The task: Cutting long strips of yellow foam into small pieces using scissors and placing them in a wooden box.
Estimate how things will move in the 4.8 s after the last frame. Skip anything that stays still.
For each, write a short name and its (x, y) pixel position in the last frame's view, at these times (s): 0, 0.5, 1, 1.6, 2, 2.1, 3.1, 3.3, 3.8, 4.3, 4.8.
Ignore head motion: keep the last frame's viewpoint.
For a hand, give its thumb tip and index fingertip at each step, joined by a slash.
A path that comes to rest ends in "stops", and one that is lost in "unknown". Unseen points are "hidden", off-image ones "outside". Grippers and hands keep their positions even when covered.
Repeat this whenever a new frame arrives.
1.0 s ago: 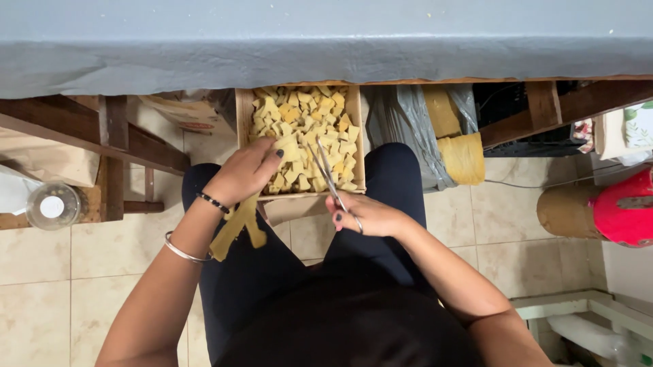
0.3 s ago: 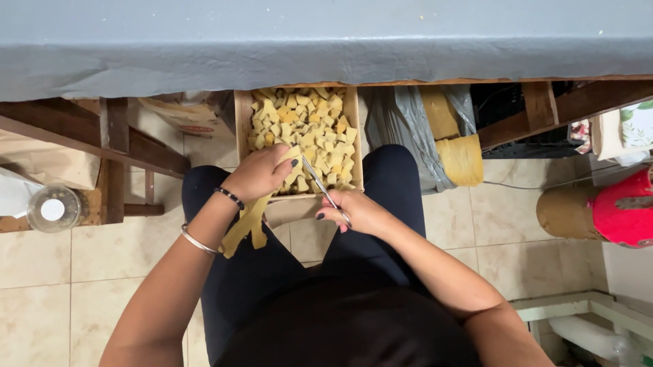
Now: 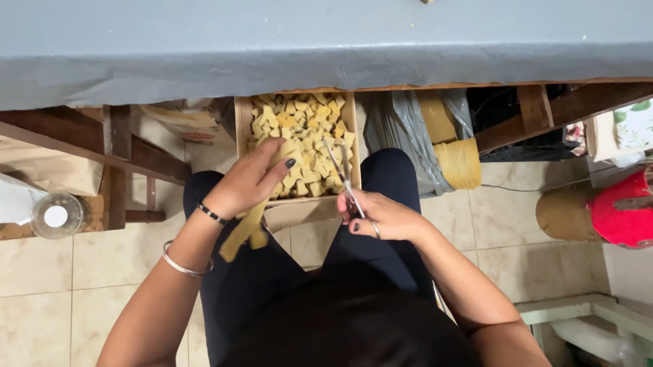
metal scissors: (347, 183) (318, 193) (327, 183) (326, 183) (321, 188) (318, 182) (320, 156) (321, 153) (319, 167) (315, 166) (319, 163)
bunch of yellow foam strips: (259, 198) (271, 211) (266, 180) (262, 177) (273, 192) (270, 191) (261, 171) (261, 164) (271, 169) (268, 177) (267, 159)
left hand: (289, 165)/(289, 140) (303, 180)/(296, 119) (277, 184)/(281, 151) (277, 175)/(267, 150) (297, 185)/(296, 170) (293, 179)/(289, 164) (297, 141)/(292, 148) (295, 133)/(285, 143) (298, 162)/(299, 153) (302, 173)/(294, 173) (280, 166)/(277, 134)
right hand: (347, 228)/(343, 211) (314, 233)/(324, 216) (320, 208)/(327, 213) (323, 212)/(328, 213) (313, 222)/(321, 208) (311, 214)/(325, 213) (315, 185)/(329, 185) (314, 176)/(328, 180) (317, 204)/(328, 189) (308, 200)/(324, 190) (313, 188)/(329, 192)

